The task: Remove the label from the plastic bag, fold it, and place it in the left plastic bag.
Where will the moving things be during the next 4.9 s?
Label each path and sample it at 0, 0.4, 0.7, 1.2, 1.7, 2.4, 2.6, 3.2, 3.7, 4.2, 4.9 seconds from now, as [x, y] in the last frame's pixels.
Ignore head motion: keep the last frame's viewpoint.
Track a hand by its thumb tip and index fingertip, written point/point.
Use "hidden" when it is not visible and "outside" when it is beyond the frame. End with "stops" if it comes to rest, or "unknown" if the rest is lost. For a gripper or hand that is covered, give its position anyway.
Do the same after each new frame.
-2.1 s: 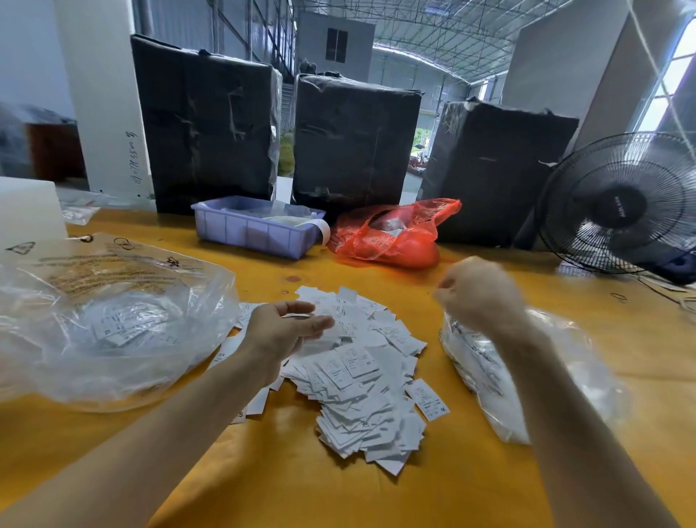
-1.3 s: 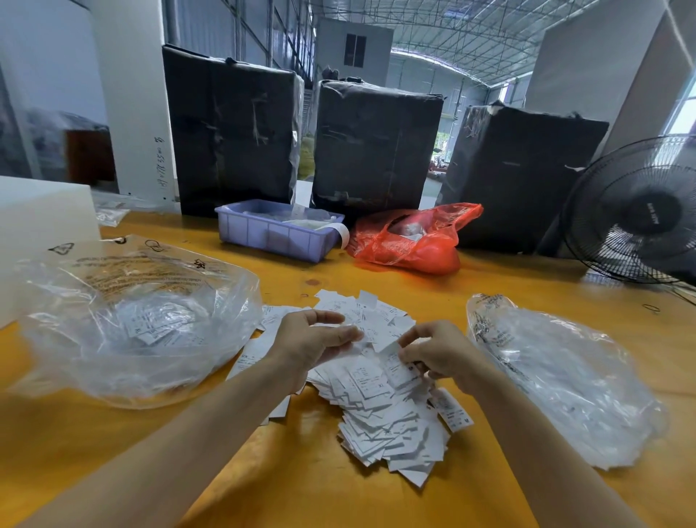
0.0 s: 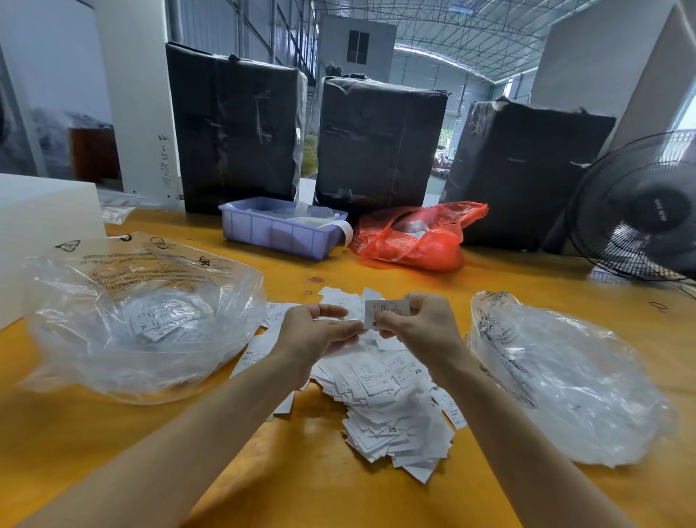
white printed label: [386, 312] [386, 314] [387, 308] [384, 310] [387, 310] [380, 318] [376, 327] [361, 338] [344, 339] [348, 341] [294, 306]
small clear plastic sleeve: [360, 333] [358, 331] [363, 334] [362, 333] [362, 335] [356, 335] [354, 335] [355, 341] [344, 339] [348, 341] [297, 301]
left hand: [362, 329]/[348, 315] [360, 324]/[344, 311] [367, 327]/[350, 313] [364, 327]/[349, 313] [361, 326]/[349, 313] [359, 327]/[350, 315] [361, 326]/[349, 314] [357, 313]/[359, 321] [343, 304]/[343, 308] [350, 297]/[349, 303] [297, 297]/[293, 295]
right hand: [379, 315]/[381, 317] [379, 316]/[382, 318] [380, 308]/[384, 312] [377, 309]/[386, 314] [376, 314]/[386, 315] [372, 322]/[381, 324] [363, 334]/[372, 332] [371, 309]/[374, 294] [354, 324]/[355, 319] [361, 323]/[363, 325] [390, 306]/[391, 304]

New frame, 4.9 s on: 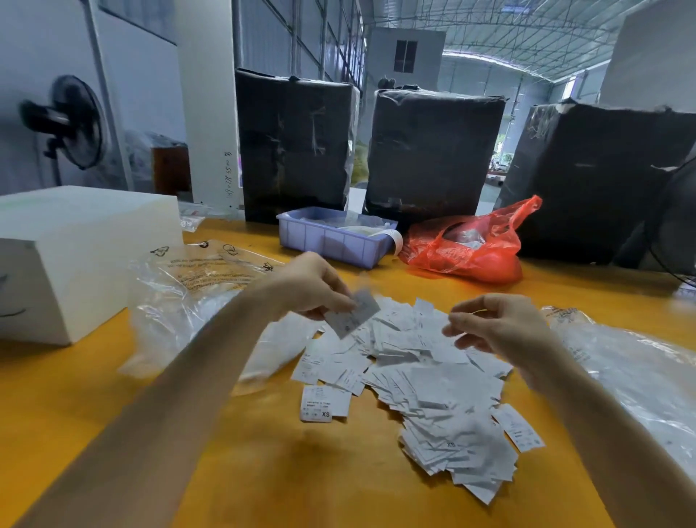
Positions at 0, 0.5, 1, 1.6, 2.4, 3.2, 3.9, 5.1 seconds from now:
small clear plastic sleeve: hidden hidden hidden [516, 307] [417, 344] [411, 342] [408, 343] [415, 356]
left hand: [355, 304]/[351, 302] [233, 284]/[228, 277] [404, 335]/[403, 317] [460, 331]/[449, 341] [416, 325]/[413, 328] [426, 363]/[421, 344] [410, 336]/[403, 336] [421, 349]/[412, 342]
right hand: [448, 317]/[449, 316] [638, 379]/[635, 385] [590, 394]/[605, 391] [513, 298]/[514, 293] [414, 352]/[418, 354] [409, 333]/[419, 332] [426, 419]/[414, 368] [448, 320]/[453, 317]

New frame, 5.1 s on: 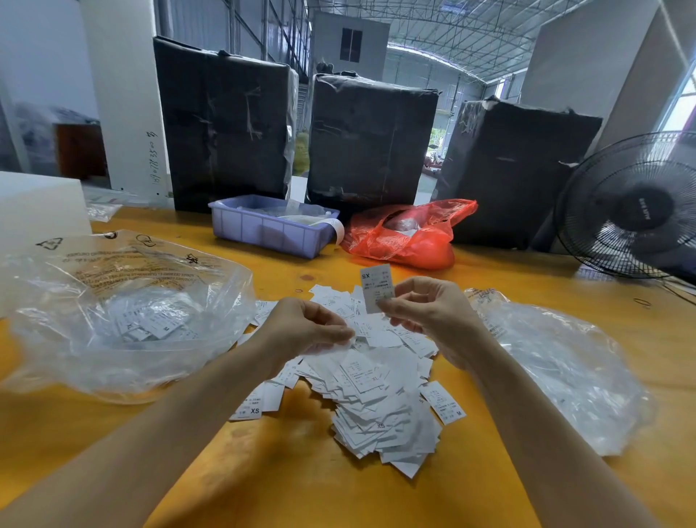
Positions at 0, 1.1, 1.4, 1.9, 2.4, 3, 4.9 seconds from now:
white printed label: [377, 288] [373, 313] [369, 329] [365, 344] [339, 335] [347, 329] hidden
small clear plastic sleeve: [348, 343] [353, 346] [351, 345] [353, 347] [339, 335] [347, 329] hidden
left hand: [353, 336]/[346, 330] [356, 342]/[357, 338] [356, 339]/[353, 337] [360, 337]/[357, 337] [351, 300]/[352, 314] [344, 299]/[346, 309] [269, 270]/[259, 247]
right hand: [378, 306]/[383, 302] [374, 299]/[370, 302] [367, 315]/[365, 317] [357, 328]/[358, 321] [353, 314]/[344, 304] [356, 311]/[353, 310] [526, 356]/[529, 363]

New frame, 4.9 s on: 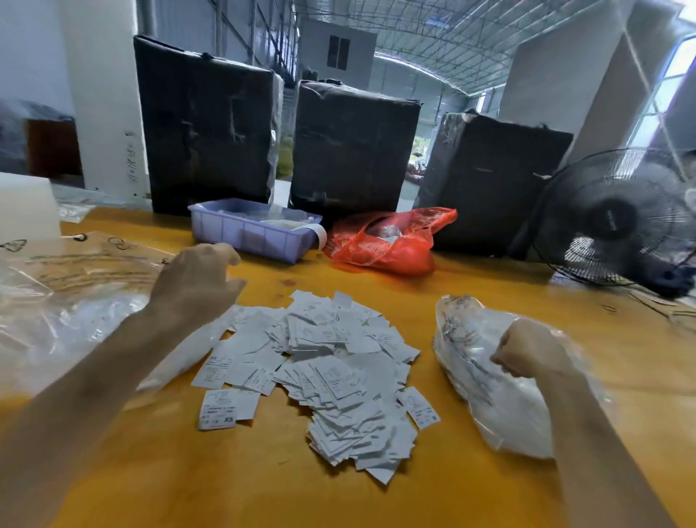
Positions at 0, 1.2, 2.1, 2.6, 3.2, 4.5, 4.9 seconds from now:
white printed label: hidden hidden hidden hidden [358, 337] [348, 345] [352, 351]
small clear plastic sleeve: hidden [359, 326] [327, 344] [308, 332] [320, 328] [331, 334] [332, 337]
left hand: [247, 275]/[238, 252] [355, 323]/[362, 305] [343, 328]/[343, 329] [322, 317]/[317, 322] [317, 325]/[313, 314] [332, 329]/[336, 326] [337, 326]/[339, 328]
right hand: [500, 361]/[503, 367] [351, 329]/[339, 339] [331, 326]/[336, 331] [316, 386]/[350, 374] [365, 332]/[363, 322] [331, 327]/[332, 332] [325, 335]/[334, 337]

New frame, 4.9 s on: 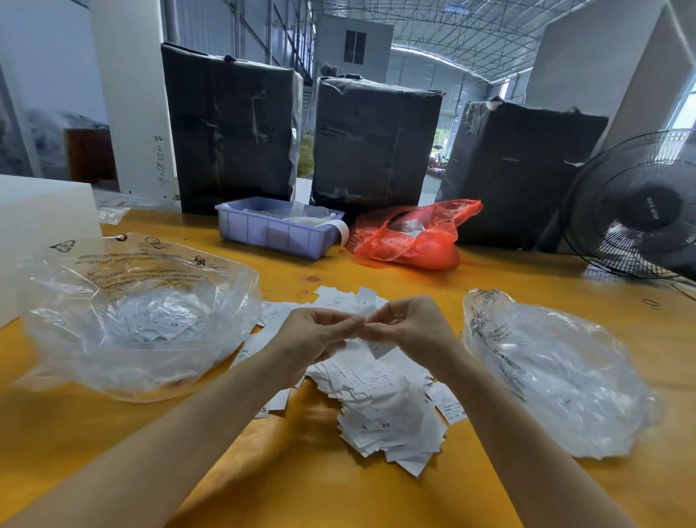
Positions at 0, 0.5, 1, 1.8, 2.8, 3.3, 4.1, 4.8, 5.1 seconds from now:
white printed label: [380, 345] [383, 307] [382, 311] [385, 330] [377, 332] [386, 294] [376, 304] [379, 302] [374, 319]
small clear plastic sleeve: [359, 331] [354, 331] [356, 330] [359, 332] [360, 325] [359, 324] [352, 317] [355, 317] [353, 325]
left hand: [364, 321]/[366, 322] [357, 318]/[359, 323] [360, 314]/[362, 321] [363, 320]/[363, 325] [363, 309]/[364, 314] [360, 307]/[362, 311] [355, 305]/[359, 310] [359, 307]/[363, 311] [359, 312]/[362, 315]
right hand: [353, 330]/[362, 331] [380, 309]/[381, 291] [378, 314]/[379, 295] [381, 316]/[374, 319] [378, 334]/[380, 329] [381, 298]/[382, 294] [368, 315]/[374, 311] [372, 310]/[378, 307] [368, 329]/[372, 324]

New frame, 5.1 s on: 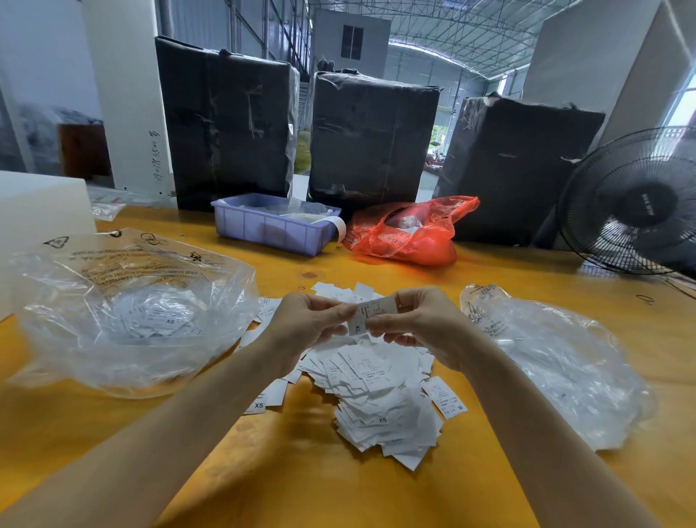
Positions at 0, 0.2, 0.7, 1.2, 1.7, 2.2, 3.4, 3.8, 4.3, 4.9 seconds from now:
white printed label: [371, 315] [365, 325] [337, 327] [349, 335] [315, 305] hidden hidden hidden hidden hidden
small clear plastic sleeve: [350, 321] [357, 329] [337, 327] [349, 333] [315, 303] hidden hidden hidden hidden hidden
small clear plastic sleeve: hidden hidden hidden hidden hidden hidden [375, 316] [364, 326] [358, 330] [352, 304]
left hand: [356, 307]/[359, 311] [362, 314]/[363, 317] [351, 299]/[347, 300] [345, 286]/[345, 302] [316, 291]/[311, 294] [132, 290]/[132, 290] [370, 292]/[376, 305] [363, 309]/[364, 318] [359, 320]/[351, 325] [347, 293]/[341, 301]
right hand: [365, 325]/[369, 319] [365, 305]/[357, 322] [348, 317]/[350, 296] [359, 312]/[363, 306] [384, 298]/[382, 295] [529, 357]/[543, 351] [379, 315]/[368, 321] [363, 328]/[356, 336] [361, 295]/[345, 337] [355, 314]/[353, 318]

